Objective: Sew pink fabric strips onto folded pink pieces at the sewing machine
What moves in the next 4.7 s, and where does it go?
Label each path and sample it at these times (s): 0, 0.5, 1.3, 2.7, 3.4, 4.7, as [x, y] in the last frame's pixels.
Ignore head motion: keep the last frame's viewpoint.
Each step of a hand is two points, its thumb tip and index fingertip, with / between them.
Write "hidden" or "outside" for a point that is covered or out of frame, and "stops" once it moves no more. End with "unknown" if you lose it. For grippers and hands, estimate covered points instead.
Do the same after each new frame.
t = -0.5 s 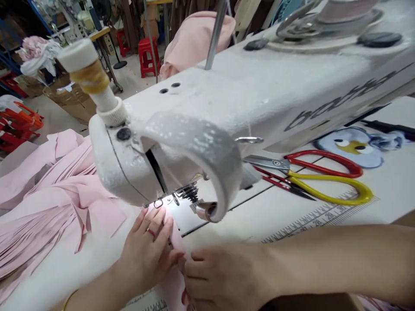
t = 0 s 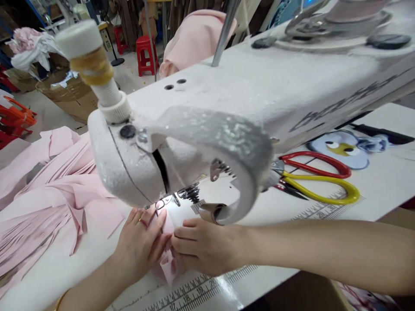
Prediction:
long pink fabric strip: [167, 240] [156, 231] outside outside hidden [190, 275]
left hand: [163, 230]/[166, 212] [133, 220]/[152, 213] outside unknown
right hand: [176, 253]/[182, 255] [166, 215]/[164, 218] outside outside outside outside

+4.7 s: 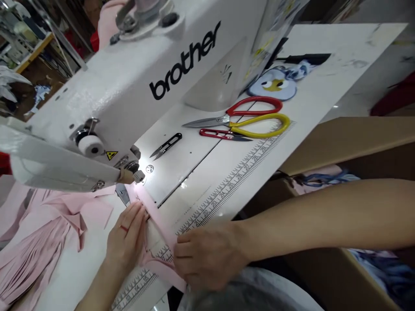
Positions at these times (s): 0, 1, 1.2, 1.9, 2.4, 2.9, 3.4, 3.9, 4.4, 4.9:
long pink fabric strip: [164, 232] [163, 224] [158, 222] [141, 210] [123, 216] [139, 231] [162, 220] [158, 225] [151, 215] [145, 205]
left hand: [145, 217]/[151, 200] [153, 213]/[145, 194] [153, 212]/[144, 194] [131, 216]/[134, 197] [105, 233]/[111, 229] [154, 285]/[172, 263] [140, 211]/[153, 196] [153, 220]/[150, 199] [151, 213]/[146, 195] [139, 205]/[143, 195]
right hand: [180, 276]/[189, 270] [187, 263]/[196, 257] [172, 247]/[179, 247] [150, 207]/[149, 211] [140, 197]/[143, 201] [159, 239]/[166, 236] [177, 266]/[181, 259] [173, 265]/[175, 260] [162, 239]/[161, 237] [152, 212]/[150, 214]

